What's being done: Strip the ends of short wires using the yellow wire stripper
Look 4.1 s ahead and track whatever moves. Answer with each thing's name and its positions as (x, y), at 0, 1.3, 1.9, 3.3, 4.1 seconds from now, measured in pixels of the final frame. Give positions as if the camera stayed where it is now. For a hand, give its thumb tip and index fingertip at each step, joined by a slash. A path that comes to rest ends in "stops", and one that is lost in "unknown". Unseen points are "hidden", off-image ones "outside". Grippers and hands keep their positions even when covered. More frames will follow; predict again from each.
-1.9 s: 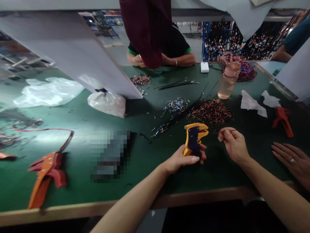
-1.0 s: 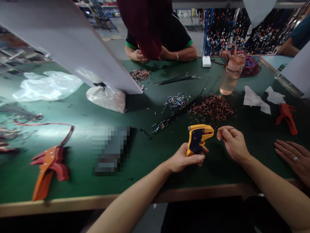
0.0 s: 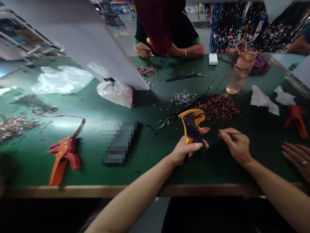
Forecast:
yellow and navy wire stripper: (191, 127) (201, 133) (200, 136) (203, 138) (193, 129)
short black wire: (230, 133) (237, 144) (239, 146) (231, 130) (225, 132)
left hand: (202, 146)/(207, 131) (211, 151)/(212, 142) (213, 148)/(202, 154) (213, 157)/(209, 157) (203, 146)/(209, 134)
right hand: (220, 132)/(217, 136) (219, 140)/(213, 142) (219, 142)/(214, 144) (225, 131)/(221, 132) (215, 132)/(213, 137)

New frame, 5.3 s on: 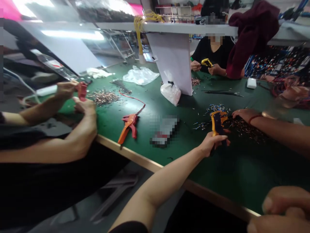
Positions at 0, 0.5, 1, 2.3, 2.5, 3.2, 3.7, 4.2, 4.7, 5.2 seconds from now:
yellow and navy wire stripper: (217, 126) (215, 125) (215, 124) (210, 123) (210, 123) (213, 123) (215, 123) (215, 124) (214, 125) (217, 126)
left hand: (227, 138)/(228, 133) (224, 136)/(224, 130) (225, 136)/(224, 128) (216, 133)/(216, 126) (216, 133)/(216, 127) unknown

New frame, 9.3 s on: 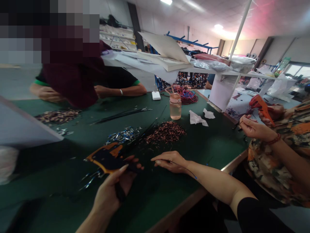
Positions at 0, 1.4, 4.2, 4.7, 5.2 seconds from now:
short black wire: (178, 165) (177, 167) (251, 136) (249, 157) hidden
right hand: (154, 164)/(148, 162) (153, 165)/(146, 163) (245, 120)/(244, 115) (232, 133)/(230, 128) (223, 136)/(219, 134)

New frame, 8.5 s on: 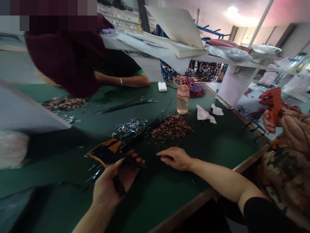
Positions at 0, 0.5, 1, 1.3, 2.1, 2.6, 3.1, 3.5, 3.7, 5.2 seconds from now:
yellow and navy wire stripper: (108, 157) (117, 155) (128, 156) (131, 156) (142, 159) (141, 159) (144, 161) (143, 158) (136, 156) (147, 160)
short black wire: hidden (173, 161) (175, 171) (179, 153) (185, 161) (185, 173) (183, 175) (182, 163) (175, 146) (176, 143)
left hand: (124, 161)/(130, 151) (133, 160)/(136, 153) (141, 166)/(147, 155) (146, 168)/(150, 156) (152, 176)/(159, 161) (153, 173)/(157, 169) (157, 172)/(153, 177) (155, 169)/(153, 170) (146, 170)/(154, 160) (158, 172)/(157, 173)
right hand: (160, 161)/(154, 157) (161, 166)/(152, 169) (156, 173)/(147, 167) (166, 153)/(159, 155) (167, 157)/(157, 157) (162, 167)/(150, 168) (161, 170)/(146, 171) (166, 160)/(156, 162) (173, 145)/(168, 151) (173, 141)/(170, 145)

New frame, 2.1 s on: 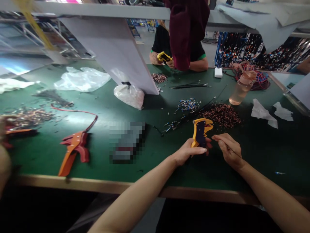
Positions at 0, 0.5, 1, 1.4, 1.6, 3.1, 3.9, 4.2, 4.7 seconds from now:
yellow and navy wire stripper: (200, 133) (200, 133) (201, 135) (199, 133) (196, 129) (202, 136) (196, 130) (195, 130) (202, 135)
short black wire: (237, 154) (237, 165) (237, 166) (236, 154) (228, 135) (228, 132) (227, 137) (232, 139) (244, 162)
left hand: (207, 151)/(210, 141) (209, 149)/(208, 146) (210, 150)/(204, 152) (208, 146)/(204, 146) (202, 143)/(205, 138) (210, 150)/(207, 150) (203, 144)/(208, 137) (204, 144)/(208, 136) (210, 152)/(212, 144)
right hand: (219, 141)/(211, 137) (215, 148)/(206, 143) (214, 150)/(205, 145) (219, 143)/(211, 141) (227, 132)/(220, 136) (227, 129)/(221, 131) (214, 138)/(212, 135) (218, 136)/(216, 139) (214, 142)/(211, 146)

